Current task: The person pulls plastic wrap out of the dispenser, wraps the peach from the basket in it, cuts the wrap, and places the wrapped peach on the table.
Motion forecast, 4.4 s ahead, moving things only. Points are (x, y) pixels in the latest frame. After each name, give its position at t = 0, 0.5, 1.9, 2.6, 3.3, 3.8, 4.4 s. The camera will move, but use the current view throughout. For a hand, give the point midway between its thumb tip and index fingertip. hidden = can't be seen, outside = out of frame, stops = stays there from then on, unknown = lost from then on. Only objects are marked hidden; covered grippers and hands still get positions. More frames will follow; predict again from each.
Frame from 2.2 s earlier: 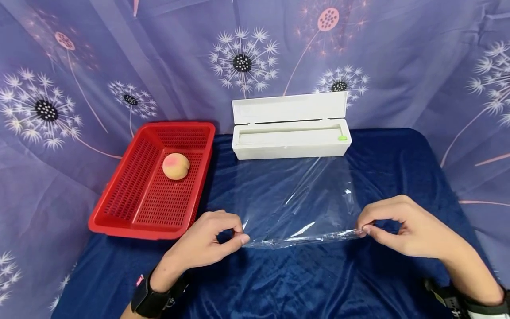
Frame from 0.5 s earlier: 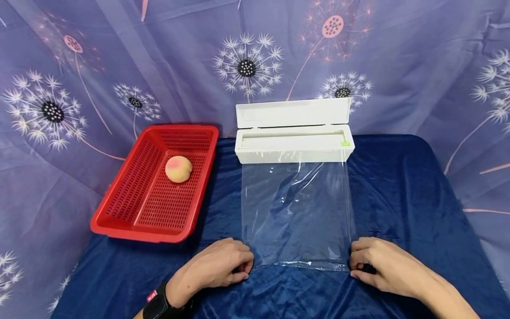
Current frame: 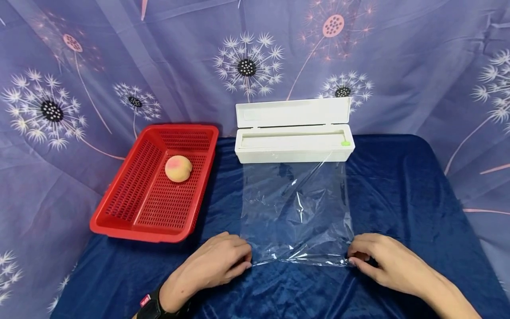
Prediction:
yellow-pink peach: (178, 168) (178, 168) (178, 168) (180, 167) (181, 167) (181, 168) (184, 149)
left hand: (251, 265) (242, 233) (186, 161) (185, 156) (189, 161) (188, 163) (190, 146)
right hand: (350, 262) (357, 228) (357, 206) (359, 208) (359, 209) (360, 211) (356, 209)

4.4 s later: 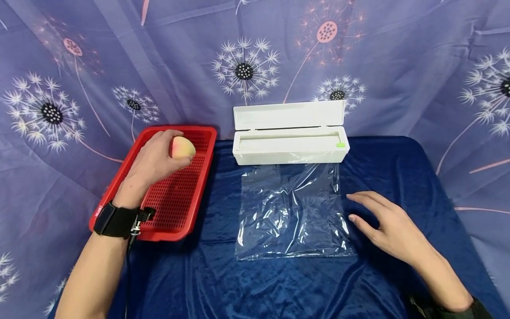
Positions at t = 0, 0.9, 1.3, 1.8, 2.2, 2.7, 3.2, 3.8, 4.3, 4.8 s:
yellow-pink peach: (182, 150) (235, 181) (258, 192) (277, 200) (287, 204) (292, 203) stops
left hand: (189, 147) (245, 178) (269, 192) (281, 201) (292, 205) (293, 204) (293, 200) (291, 202) stops
right hand: (351, 207) (344, 207) (340, 205) (327, 202) (312, 203) (301, 205) stops

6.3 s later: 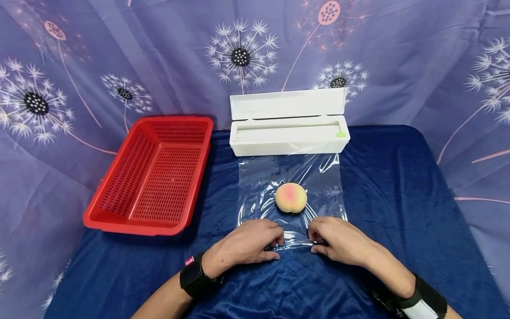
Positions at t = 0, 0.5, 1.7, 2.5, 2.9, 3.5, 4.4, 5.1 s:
clear plastic wrap sheet: (310, 200) (310, 201) (310, 199) (293, 180) stops
left hand: (282, 253) (280, 252) (275, 243) (272, 210) (273, 198) (273, 186) (276, 185) (277, 189)
right hand: (316, 247) (318, 250) (321, 246) (323, 215) (323, 201) (323, 187) stops

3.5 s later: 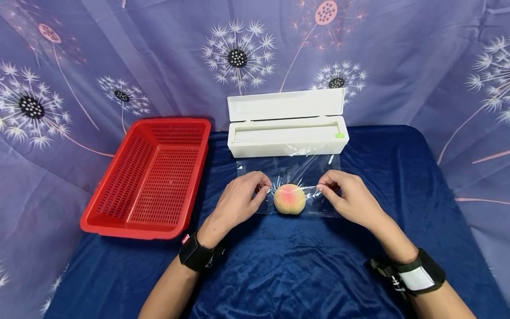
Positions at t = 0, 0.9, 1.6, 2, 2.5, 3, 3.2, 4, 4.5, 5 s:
yellow-pink peach: (289, 198) (289, 198) (289, 198) (289, 198) (292, 199) (291, 199) (291, 198) (289, 195) (290, 190) (292, 182)
clear plastic wrap sheet: (290, 182) (289, 180) (289, 180) (291, 180) (292, 179) (290, 177) (289, 177) (288, 175) (290, 170) (293, 163)
left hand: (271, 188) (274, 187) (275, 190) (285, 196) (293, 203) (290, 201) (290, 200) (289, 194) (292, 190) (294, 186)
right hand: (322, 189) (321, 189) (321, 190) (321, 190) (323, 188) (303, 198) (299, 201) (294, 196) (294, 186) (294, 178)

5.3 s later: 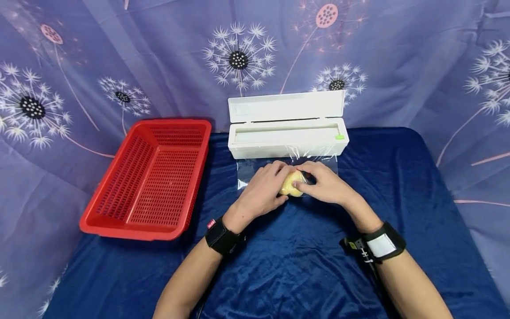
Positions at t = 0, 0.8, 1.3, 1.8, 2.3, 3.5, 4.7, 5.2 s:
yellow-pink peach: (292, 183) (289, 177) (289, 175) (289, 173) (289, 171) (289, 166) stops
clear plastic wrap sheet: (292, 163) (307, 177) (307, 175) (307, 171) (308, 168) (307, 170) (306, 169) (273, 170)
left hand: (294, 183) (289, 176) (288, 173) (286, 167) (288, 165) (290, 168) (289, 164) (288, 165)
right hand: (295, 178) (296, 175) (297, 172) (297, 167) (297, 164) (296, 159) (299, 157) (300, 156)

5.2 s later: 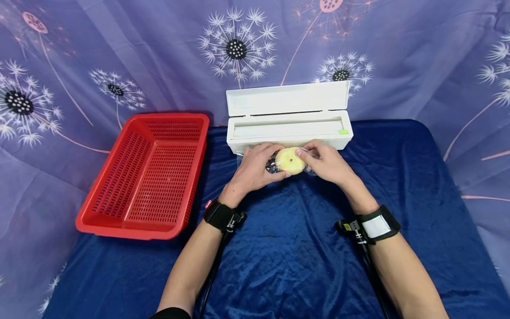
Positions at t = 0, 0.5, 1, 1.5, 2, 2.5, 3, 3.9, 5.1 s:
clear plastic wrap sheet: (273, 166) (273, 165) (272, 164) (272, 165) (271, 164) (271, 163) (271, 162) (305, 161) (307, 159)
right hand: (302, 151) (303, 151) (303, 152) (301, 152) (293, 162) (291, 163) (291, 164) (296, 153) (298, 152)

